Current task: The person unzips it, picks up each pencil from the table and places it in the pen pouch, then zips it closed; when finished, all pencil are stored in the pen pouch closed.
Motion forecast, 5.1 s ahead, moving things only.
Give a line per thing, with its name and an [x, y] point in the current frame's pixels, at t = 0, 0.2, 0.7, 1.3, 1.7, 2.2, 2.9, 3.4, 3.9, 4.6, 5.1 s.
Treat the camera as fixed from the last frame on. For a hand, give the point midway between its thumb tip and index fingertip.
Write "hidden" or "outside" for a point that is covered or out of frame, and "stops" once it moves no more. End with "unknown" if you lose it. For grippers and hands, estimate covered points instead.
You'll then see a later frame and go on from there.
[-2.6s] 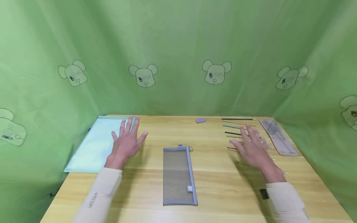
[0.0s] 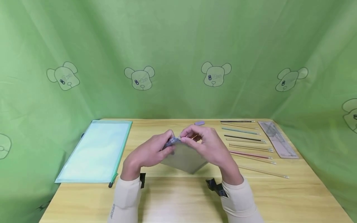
gray mesh pen pouch: [185, 157] [184, 163] [184, 162] [184, 165] [181, 167] [175, 162] [168, 151] [172, 147] [172, 147] [178, 164] [173, 168]
left hand: [182, 146] [184, 146] [187, 146] [188, 146] [183, 146] [169, 142] [156, 137] [157, 139] [161, 138] [180, 161] [176, 161]
right hand: [189, 138] [190, 140] [194, 140] [190, 140] [190, 143] [191, 148] [213, 145] [221, 143] [212, 144] [213, 149] [215, 145]

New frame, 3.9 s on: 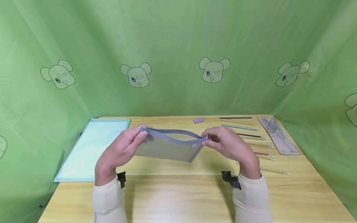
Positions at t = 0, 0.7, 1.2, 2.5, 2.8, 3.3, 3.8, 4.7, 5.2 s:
gray mesh pen pouch: [168, 146] [175, 162] [171, 166] [169, 163] [169, 162] [169, 163] [169, 162] [168, 161] [167, 159]
yellow pencil: [261, 157] [261, 157] [261, 157] [261, 157] [244, 153] [242, 157] [232, 159] [216, 159] [211, 159]
left hand: [157, 137] [178, 159] [173, 159] [171, 159] [172, 159] [172, 159] [171, 158] stops
right hand: [211, 141] [211, 146] [213, 142] [263, 156] [264, 157] [263, 158] [255, 158] [245, 160] [241, 159]

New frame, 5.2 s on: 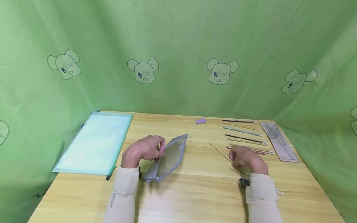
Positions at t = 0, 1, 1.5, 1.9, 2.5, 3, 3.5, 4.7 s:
gray mesh pen pouch: [168, 157] [170, 155] [170, 154] [175, 158] [178, 164] [178, 158] [179, 153] [170, 155]
yellow pencil: [229, 160] [212, 144] [199, 152] [195, 153] [190, 153] [186, 150] hidden hidden
left hand: [172, 154] [174, 150] [174, 149] [180, 152] [188, 156] [189, 148] [184, 145] [175, 150]
right hand: [242, 162] [225, 149] [214, 155] [207, 155] [200, 154] [197, 147] [201, 145] [266, 173]

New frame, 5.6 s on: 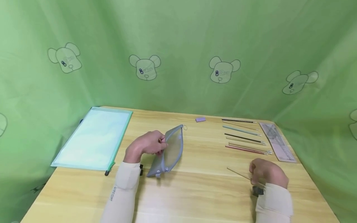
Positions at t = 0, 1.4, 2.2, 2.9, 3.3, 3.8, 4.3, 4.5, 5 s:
gray mesh pen pouch: [167, 152] [168, 152] [167, 151] [169, 151] [170, 152] [170, 153] [180, 158] [182, 161] [183, 159]
yellow pencil: [251, 180] [232, 165] [231, 165] [229, 165] [218, 163] [204, 152] [196, 157] [196, 156] [190, 153]
left hand: [173, 147] [175, 148] [173, 146] [174, 145] [175, 145] [176, 146] [185, 150] [190, 154] [191, 149]
right hand: [261, 177] [237, 159] [237, 161] [236, 160] [225, 158] [216, 150] [206, 152] [205, 150] [201, 147]

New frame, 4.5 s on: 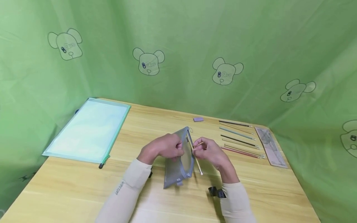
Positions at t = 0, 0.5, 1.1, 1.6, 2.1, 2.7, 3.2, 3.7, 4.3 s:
gray mesh pen pouch: [178, 159] [180, 157] [173, 148] [172, 147] [170, 147] [167, 148] stops
yellow pencil: [195, 155] [189, 151] [175, 149] hidden hidden hidden hidden hidden hidden
left hand: [187, 152] [189, 147] [179, 141] [178, 141] [175, 141] stops
right hand: [202, 150] [198, 146] [197, 152] [189, 159] [215, 145] [249, 150] [249, 154] [253, 158] [252, 159]

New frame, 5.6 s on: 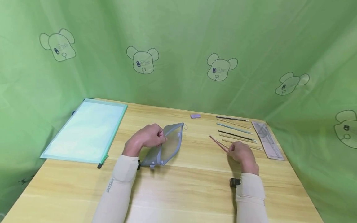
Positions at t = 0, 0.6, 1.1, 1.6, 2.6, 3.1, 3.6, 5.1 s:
gray mesh pen pouch: [165, 146] [164, 145] [164, 146] [164, 146] [164, 146] [164, 145] [164, 145] [170, 152]
red pencil: [226, 151] [213, 156] [213, 155] [214, 155] [213, 155] [213, 154] [210, 154] [184, 147]
yellow pencil: [228, 148] [239, 156] stops
left hand: [171, 140] [171, 140] [170, 140] [171, 140] [170, 140] [171, 140] [171, 140] [181, 144]
right hand: [237, 153] [223, 152] [221, 153] [221, 152] [221, 153] [221, 153] [219, 152] [193, 143]

